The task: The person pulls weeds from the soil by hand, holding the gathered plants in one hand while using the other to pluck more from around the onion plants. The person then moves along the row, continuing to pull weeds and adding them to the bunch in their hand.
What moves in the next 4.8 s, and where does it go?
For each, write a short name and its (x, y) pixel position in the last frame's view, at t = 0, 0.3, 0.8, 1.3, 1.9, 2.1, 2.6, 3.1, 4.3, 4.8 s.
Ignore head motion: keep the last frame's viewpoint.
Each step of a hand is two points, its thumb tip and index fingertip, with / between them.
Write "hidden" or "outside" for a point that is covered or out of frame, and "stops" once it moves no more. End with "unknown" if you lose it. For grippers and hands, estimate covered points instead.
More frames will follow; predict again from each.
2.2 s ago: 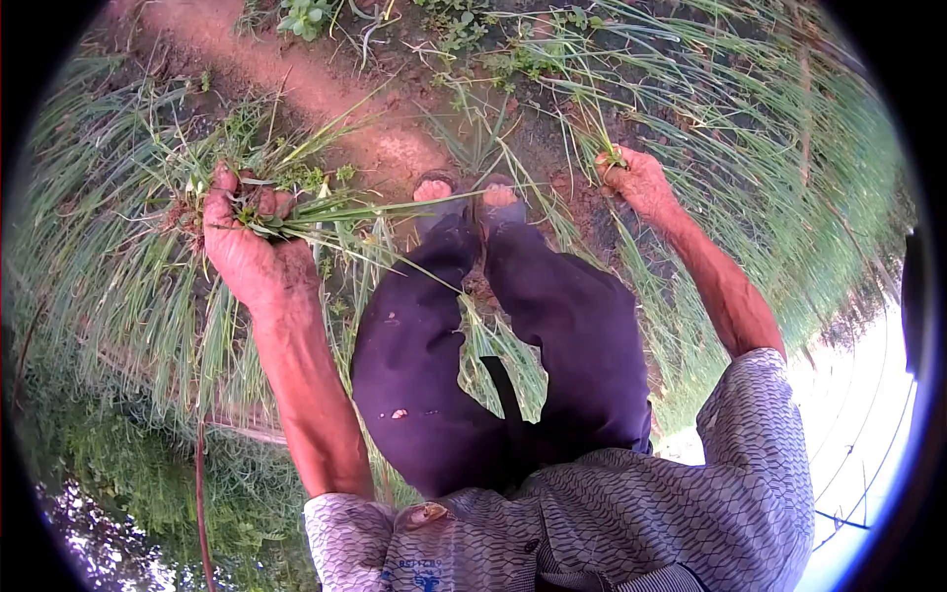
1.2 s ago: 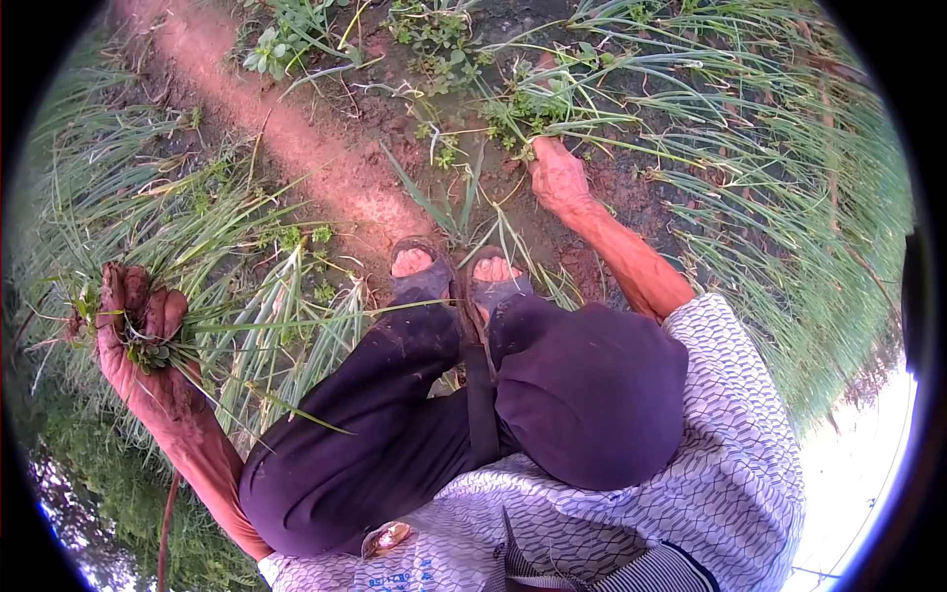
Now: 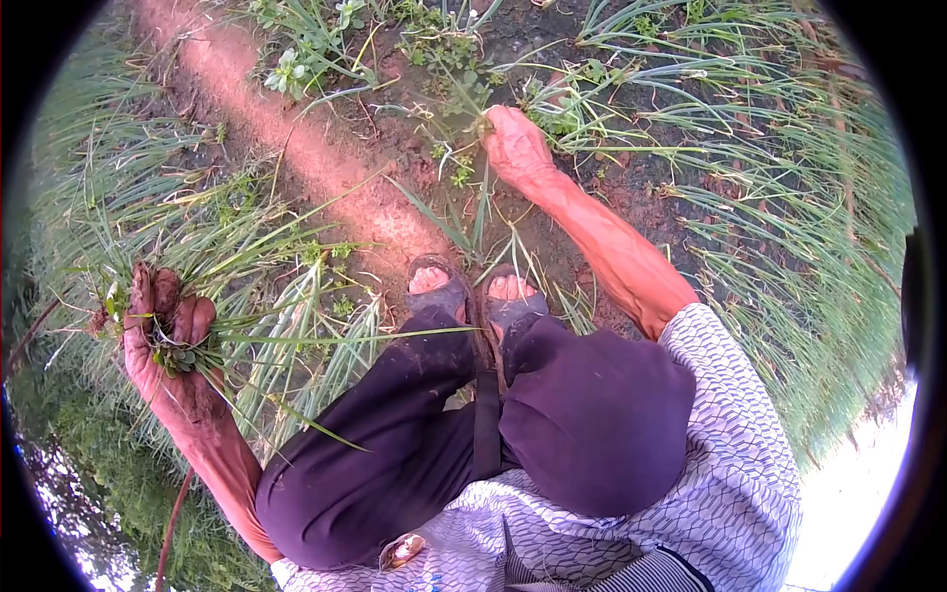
large bunch of weeds with muddy roots: (166, 320) (170, 313) (171, 323) (176, 325) (183, 319) (183, 321) (193, 315) (193, 314) (196, 305) (200, 304)
small handful of grassy weeds: (479, 126) (459, 117) (455, 121) (454, 125) (468, 145) (459, 150) (485, 124) (462, 144) (421, 129) (415, 116)
left hand: (137, 295)/(146, 274) (143, 287)/(151, 268) (143, 301)/(149, 272) (152, 307)/(158, 272) (157, 299)/(166, 260) (158, 300)/(167, 261) (166, 299)/(177, 263) (169, 294)/(182, 258) (189, 285)/(187, 257) (208, 281)/(201, 255)
right hand: (490, 131)/(494, 123) (477, 128)/(484, 122) (481, 132)/(482, 125) (479, 138)/(479, 133) (489, 162)/(483, 138) (478, 168)/(473, 157) (495, 140)/(495, 122) (483, 157)/(473, 140) (441, 145)/(448, 138) (428, 130)/(422, 124)

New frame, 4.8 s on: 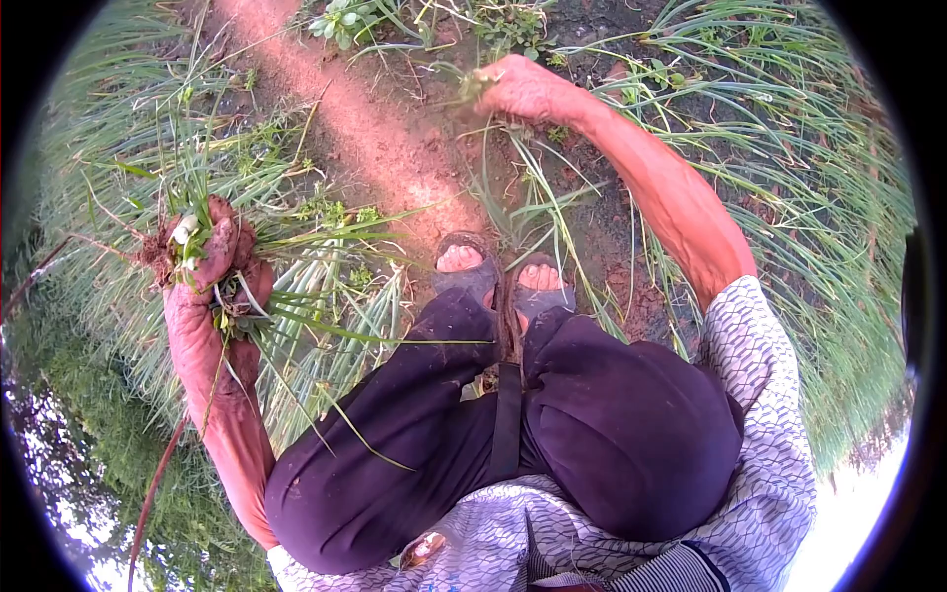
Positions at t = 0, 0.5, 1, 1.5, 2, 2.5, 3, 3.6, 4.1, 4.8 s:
large bunch of weeds with muddy roots: (207, 263) (330, 119) (189, 260) (145, 276) (251, 124) (262, 106) (263, 128) (257, 155) (252, 168) (248, 175)
small clump of leafy weeds: hidden hidden (590, 116) (590, 116) (590, 116) (590, 116) (614, 105) (588, 101) (588, 113) (565, 115)
left hand: (220, 237)/(215, 206) (375, 96)/(339, 74) (145, 236)/(164, 189) (103, 226)/(118, 201) (234, 78)/(255, 68) (242, 67)/(270, 55) (242, 89)/(269, 76) (238, 122)/(260, 106) (231, 136)/(253, 116) (230, 142)/(248, 124)
right hand: (484, 103)/(476, 95) (291, 187)/(295, 139) (637, 225)/(631, 220) (576, 142)/(582, 138) (568, 157)/(572, 161) (643, 146)/(648, 130) (648, 130)/(651, 128) (615, 118)/(618, 111) (613, 139)/(622, 136) (594, 124)/(586, 111)

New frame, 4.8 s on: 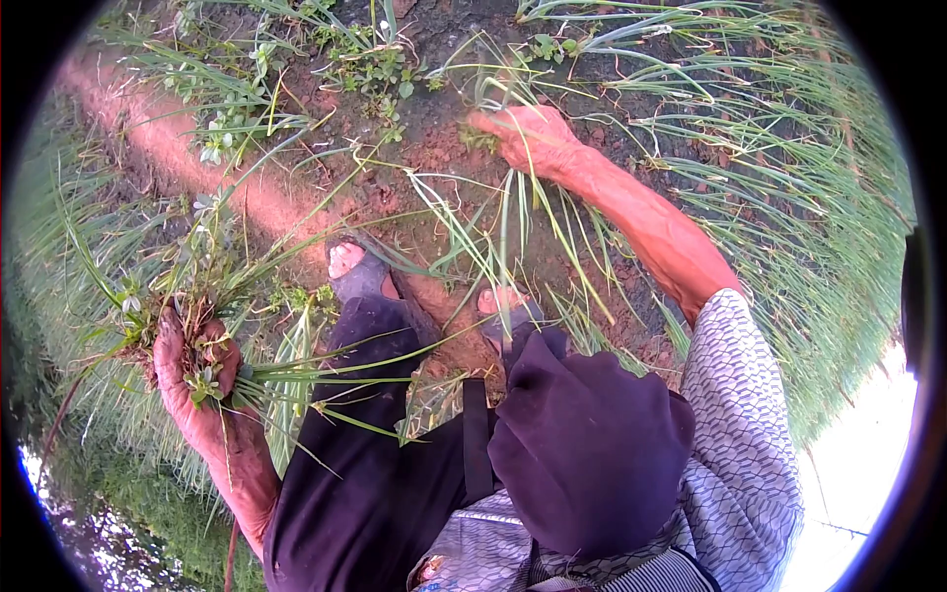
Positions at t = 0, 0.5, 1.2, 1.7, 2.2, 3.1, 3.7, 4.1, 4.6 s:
large bunch of weeds with muddy roots: (192, 343) (193, 342) (187, 337) (189, 339) (192, 333) (188, 337) (195, 324) (190, 313) (188, 284)
small clump of leafy weeds: (479, 127) (494, 120) (557, 78) (538, 54) (525, 55) (539, 24) (621, 36) (606, 17) outside
left hand: (169, 329)/(176, 303) (168, 331)/(175, 305) (162, 325)/(173, 299) (161, 328)/(168, 303) (165, 323)/(173, 298) (161, 327)/(173, 304) (164, 313)/(176, 289) (162, 306)/(174, 282) (160, 274)/(176, 266)
right hand: (497, 135)/(486, 124) (512, 127)/(506, 120) (571, 88)/(585, 79) (567, 62)/(564, 51) (549, 64)/(547, 45) (546, 22)/(553, 17) (629, 37)/(629, 33) (612, 14)/(621, 9) outside

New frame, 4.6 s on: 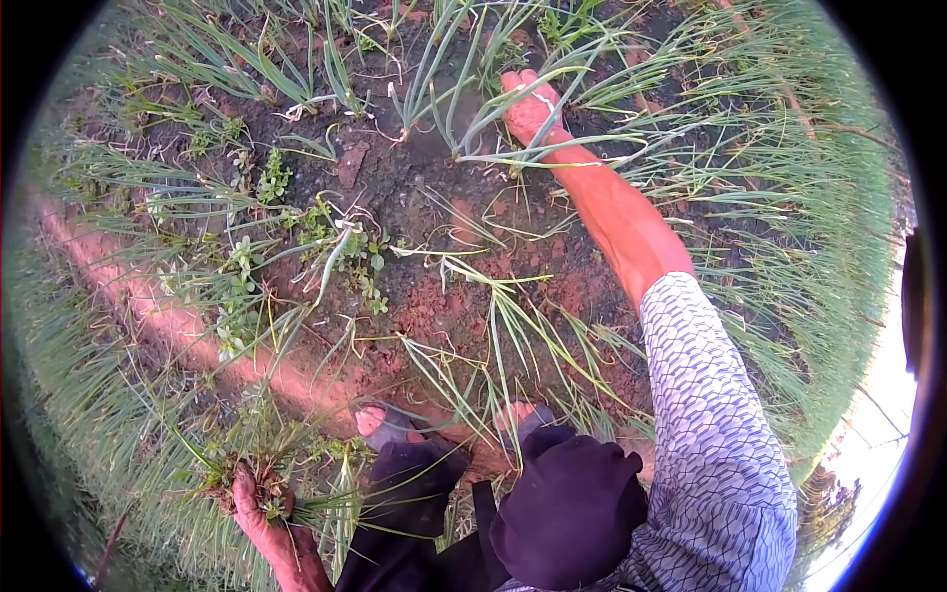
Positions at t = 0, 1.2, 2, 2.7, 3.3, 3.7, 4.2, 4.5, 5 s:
large bunch of weeds with muddy roots: (259, 477) (264, 489) (318, 570) (250, 522) (260, 579) (275, 549) (259, 528) (249, 510) (252, 510)
small clump of leafy weeds: (500, 86) (574, 42) outside hidden hidden hidden hidden hidden hidden
left hand: (235, 475)/(243, 463) (240, 483)/(245, 464) outside/(229, 506) (214, 523)/(196, 483) (205, 556)/(192, 530) (201, 534)/(194, 511) (216, 534)/(213, 515) (218, 517)/(218, 499) (216, 510)/(219, 494)
right hand: (513, 98)/(513, 85) (557, 51)/(552, 55) outside (587, 113)/(591, 114) (548, 131)/(550, 126) (536, 115)/(543, 111) (549, 103)/(556, 105) (511, 90)/(521, 86) (521, 78)/(524, 68)

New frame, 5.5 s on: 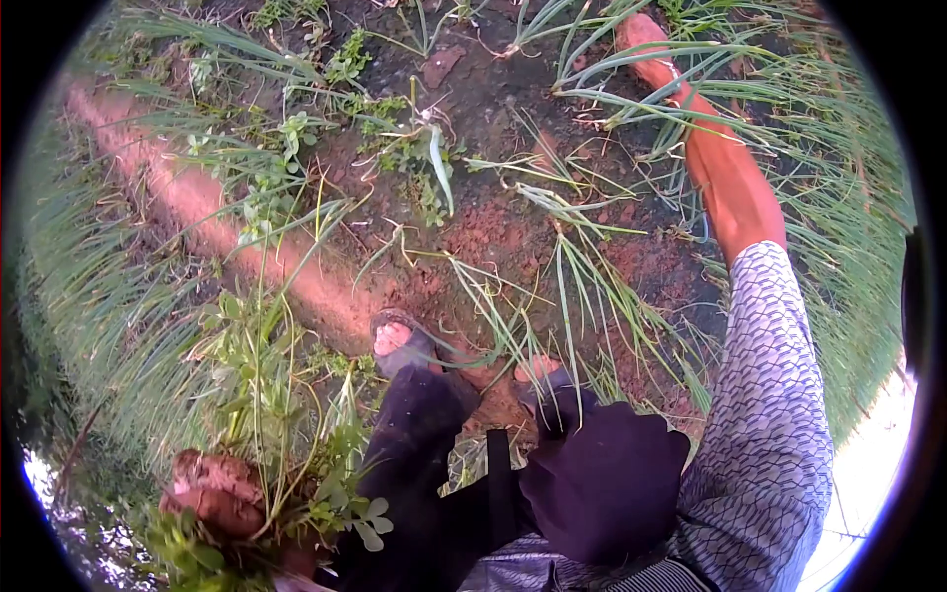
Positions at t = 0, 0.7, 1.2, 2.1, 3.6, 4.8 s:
large bunch of weeds with muddy roots: (259, 496) (199, 489) (244, 500) (262, 489) (282, 489) (290, 485)
green grass tuft: (651, 9) (569, 13) (405, 89) (468, 351) hidden hidden
left hand: (220, 510)/(222, 493) (179, 496)/(172, 473) (215, 507)/(206, 486) (269, 525)/(256, 500) (264, 506)/(250, 486) (263, 499)/(249, 462)
right hand: (618, 20)/(617, 17) (566, 41)/(560, 44) (404, 103)/(417, 93) (507, 355)/(506, 354) (413, 206)/(412, 203) (441, 250)/(457, 237)

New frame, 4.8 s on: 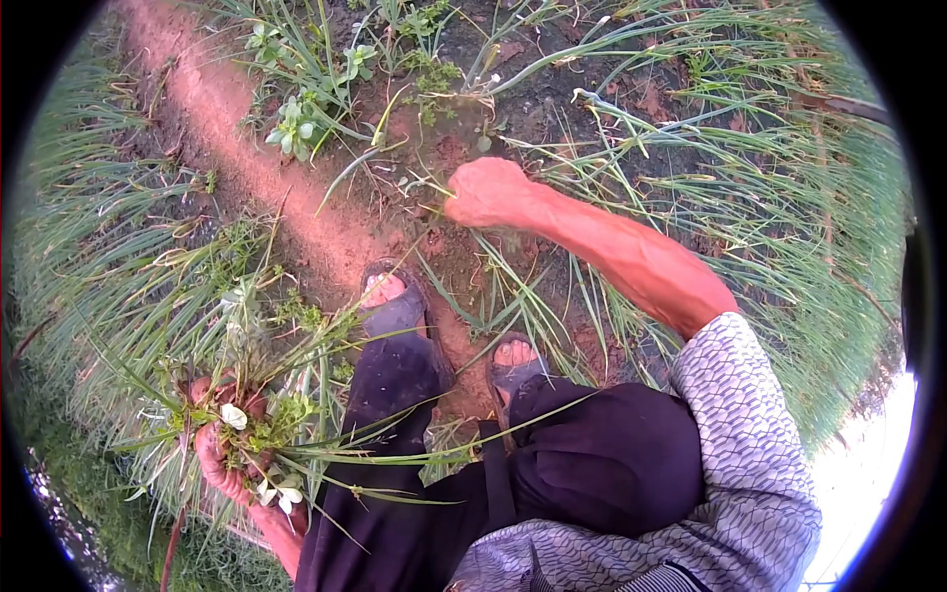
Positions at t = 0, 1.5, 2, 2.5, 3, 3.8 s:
large bunch of weeds with muddy roots: (249, 422) (239, 415) (237, 410) (241, 408) stops
left hand: (213, 433)/(201, 385) (200, 422)/(197, 378) (206, 417)/(199, 379) stops
right hand: (462, 202)/(476, 197) (430, 104)/(429, 101) (437, 109)/(439, 105) (442, 105)/(438, 95) (430, 108)/(435, 107) (435, 83)/(446, 86)

